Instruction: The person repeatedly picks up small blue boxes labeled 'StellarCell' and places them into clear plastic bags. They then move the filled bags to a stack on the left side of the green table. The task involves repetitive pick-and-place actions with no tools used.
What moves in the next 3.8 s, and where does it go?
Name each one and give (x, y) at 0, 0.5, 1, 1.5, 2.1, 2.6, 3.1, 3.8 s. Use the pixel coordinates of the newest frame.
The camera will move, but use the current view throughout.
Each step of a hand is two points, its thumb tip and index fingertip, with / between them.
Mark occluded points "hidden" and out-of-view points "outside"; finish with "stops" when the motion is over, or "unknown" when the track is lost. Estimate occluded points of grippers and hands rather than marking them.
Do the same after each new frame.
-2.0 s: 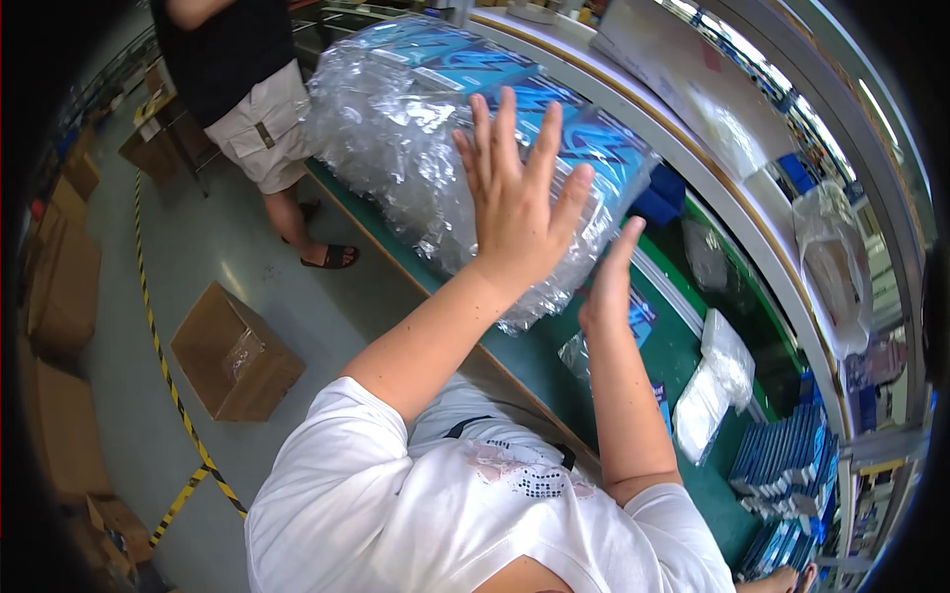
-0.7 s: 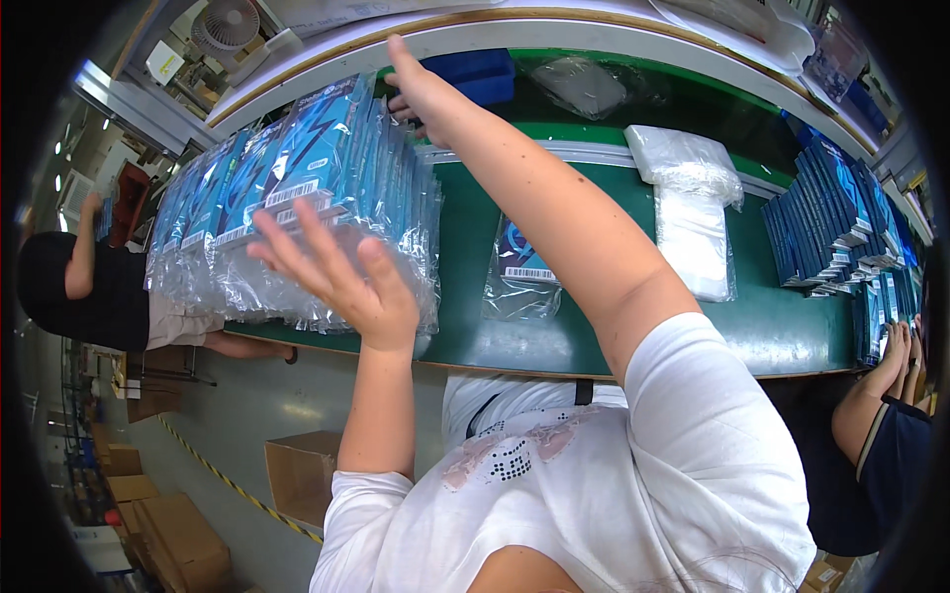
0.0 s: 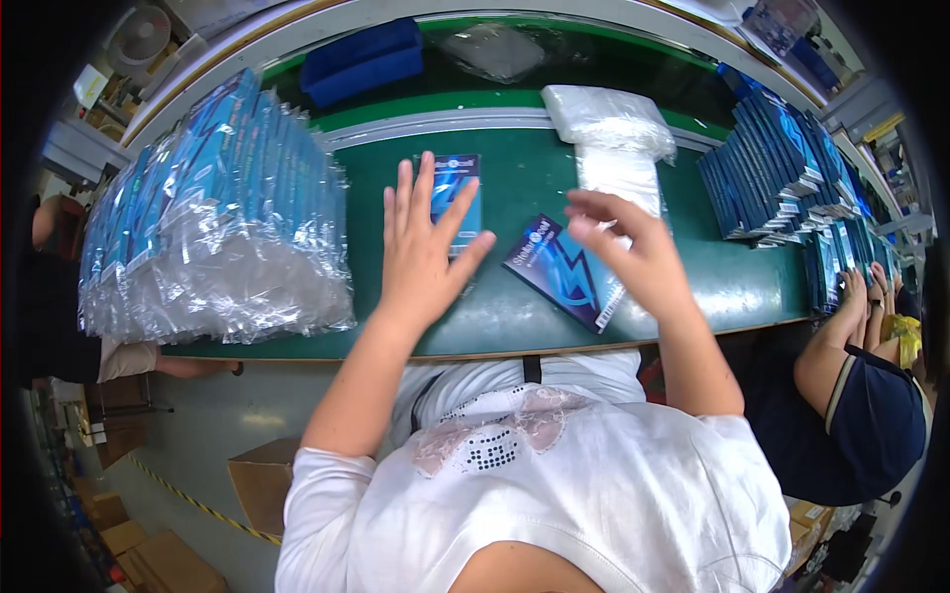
blue StellarCell box: (564, 273) (570, 324) (721, 305) (626, 288) (623, 276) (614, 288) (590, 325) (610, 321)
clear plastic bag: hidden hidden (620, 208) (628, 196) (629, 191) (635, 201) (624, 219) (639, 227)
left hand: (486, 238)/(477, 181) (477, 224)/(456, 187) (587, 226)/(602, 218) (590, 227)/(605, 214) (572, 232)/(584, 217) (561, 245)/(580, 220) (557, 254)/(573, 209) (578, 297)/(611, 273)
right hand: (571, 233)/(574, 199) (579, 364)/(576, 303) (733, 291)/(691, 283) (645, 272)/(612, 235) (635, 262)/(630, 235) (626, 277)/(604, 228) (616, 308)/(572, 268) (627, 309)/(633, 265)

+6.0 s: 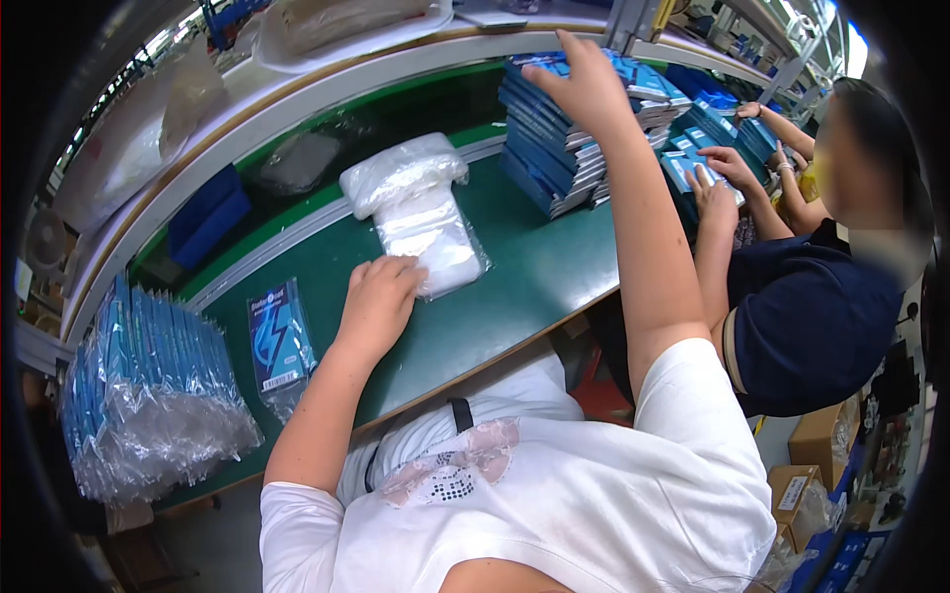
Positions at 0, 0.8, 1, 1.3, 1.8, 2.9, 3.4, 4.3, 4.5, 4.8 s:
blue StellarCell box: (552, 71) (515, 258) (466, 337) (459, 307) (459, 307) (443, 347) (446, 300) (276, 330) stops
clear plastic bag: (430, 245) (433, 245) (433, 243) (428, 236) (432, 233) (422, 298) (449, 317) (282, 346) (282, 336) (282, 336)
left hand: (411, 292)/(421, 276) (418, 266)/(422, 250) (415, 270)/(415, 246) (396, 278)/(394, 252) (389, 295)/(396, 266) (416, 330)/(413, 312) (429, 381)/(458, 368) (307, 339)/(251, 302) (426, 267)/(388, 212) (457, 142)/(457, 164)
right hand: (529, 66)/(557, 38) (517, 220)/(476, 257) (468, 302)/(439, 290) (462, 284)/(434, 267) (464, 280)/(460, 275) (460, 326)/(471, 348) (472, 328)/(447, 319) (580, 223)/(576, 215) (633, 186)/(637, 176) (623, 197)/(633, 191)

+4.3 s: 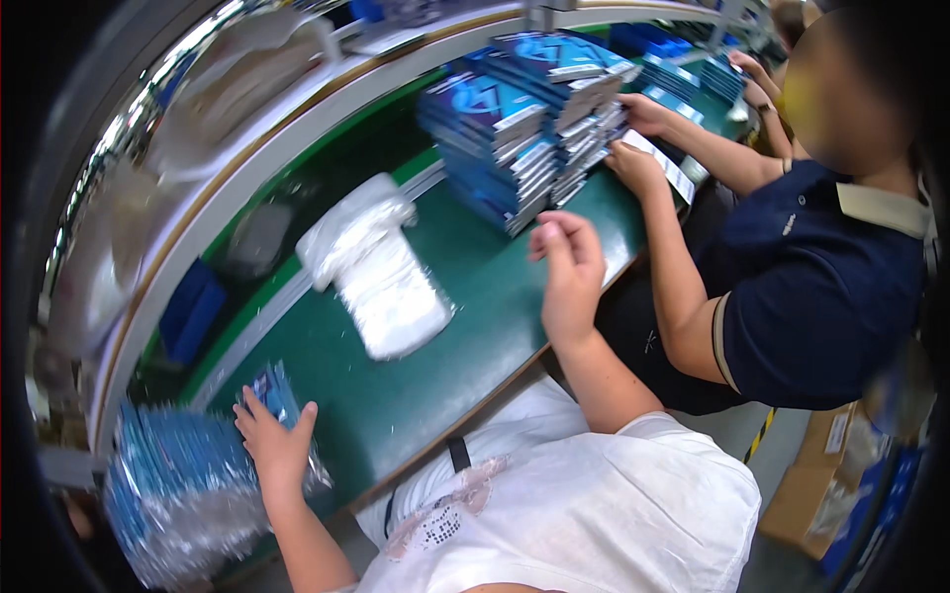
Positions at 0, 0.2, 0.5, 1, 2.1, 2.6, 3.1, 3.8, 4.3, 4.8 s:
blue StellarCell box: (484, 104) (484, 104) (484, 104) (484, 104) (442, 161) (470, 118) (440, 133) (497, 381) (485, 377) (472, 378)
clear plastic bag: hidden hidden hidden hidden hidden hidden (409, 277) (400, 286) (402, 288) (394, 293)
stack of blue boxes: (520, 130) (520, 130) (520, 130) (526, 126) (503, 153) stops
left hand: (305, 409)/(243, 384) (388, 322)/(339, 272) (398, 171)/(411, 190) (416, 133)/(431, 132) (418, 133)/(440, 137) (376, 262)/(359, 242) (405, 333)/(413, 317) (411, 328)/(406, 319) (412, 341)/(414, 330) (396, 356)/(402, 337)
right hand: (549, 227)/(542, 218) (601, 167)/(603, 154) (597, 177)/(608, 168) (602, 149)/(602, 151) (597, 141)/(587, 158) (487, 54)/(488, 36) (442, 158)/(440, 111) (496, 352)/(465, 319) (478, 346)/(459, 332) (470, 352)/(452, 320)

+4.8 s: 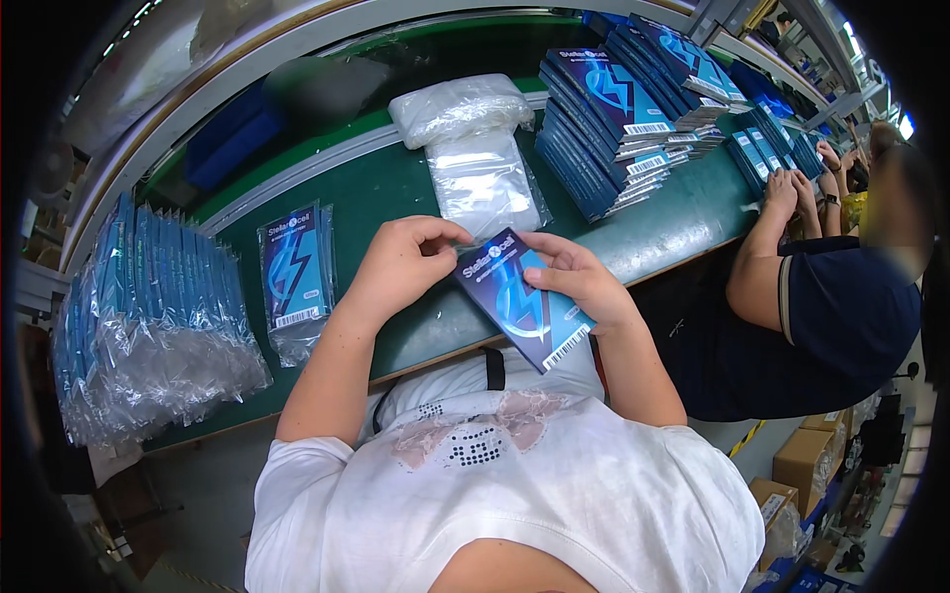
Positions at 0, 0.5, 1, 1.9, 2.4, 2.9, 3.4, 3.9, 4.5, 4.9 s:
blue StellarCell box: (524, 299) (506, 314) (497, 288) (498, 290) (264, 248) (301, 263) stops
blue StellarCell box: (610, 92) (610, 92) (610, 92) (610, 92) (610, 92) (610, 92) (558, 108) (479, 303) (500, 269) (459, 265)
clear plastic bag: (484, 193) (472, 200) (445, 221) (504, 296) (267, 267) (306, 285) stops
clear plastic bag: hidden hidden hidden hidden hidden (476, 192) (474, 191) (480, 191) (489, 198) (458, 219)
left hand: (451, 254)/(463, 238) (458, 253)/(458, 247) (467, 253)/(471, 230) (471, 279)/(531, 299) (305, 269)/(255, 226) (343, 248)/(296, 193) (450, 230)/(460, 221) (448, 240)/(458, 220) (459, 261)/(466, 243) (429, 227)/(437, 209)
right hand: (530, 276)/(513, 241) (514, 285)/(490, 247) (529, 241)/(527, 228) (562, 228)/(542, 220) (441, 345)/(402, 297) (613, 57)/(612, 28) (558, 146)/(570, 87) (490, 267)/(467, 244) (511, 243)/(513, 230) (474, 277)/(469, 262)

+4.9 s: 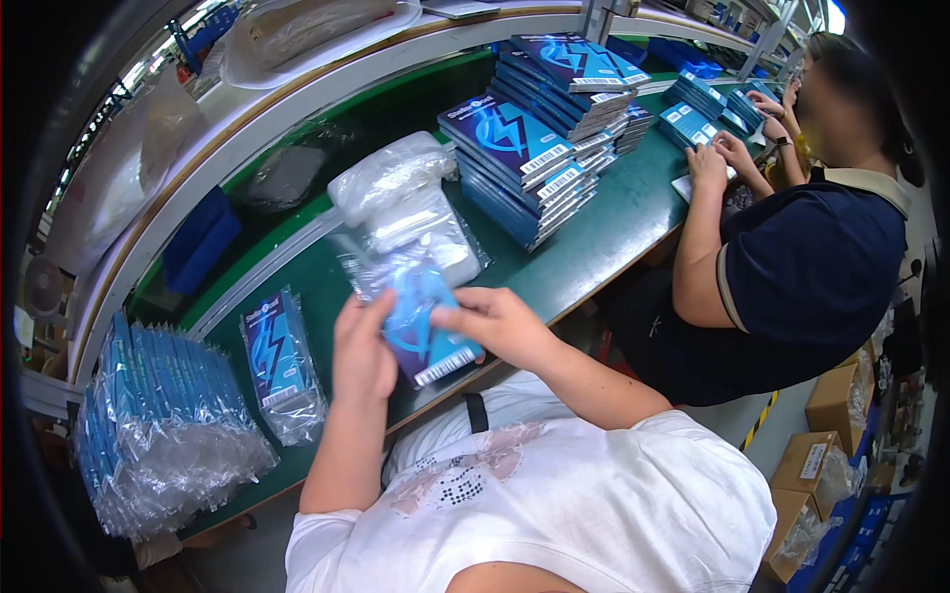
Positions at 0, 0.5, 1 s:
blue StellarCell box: (420, 319) (466, 299) (264, 326)
clear plastic bag: (401, 279) (441, 330) (274, 345)
left hand: (386, 290)/(390, 272) (372, 316)/(454, 323) (290, 347)/(240, 323)
right hand: (437, 327)/(433, 313) (421, 355)/(401, 358) (414, 265)/(389, 202)

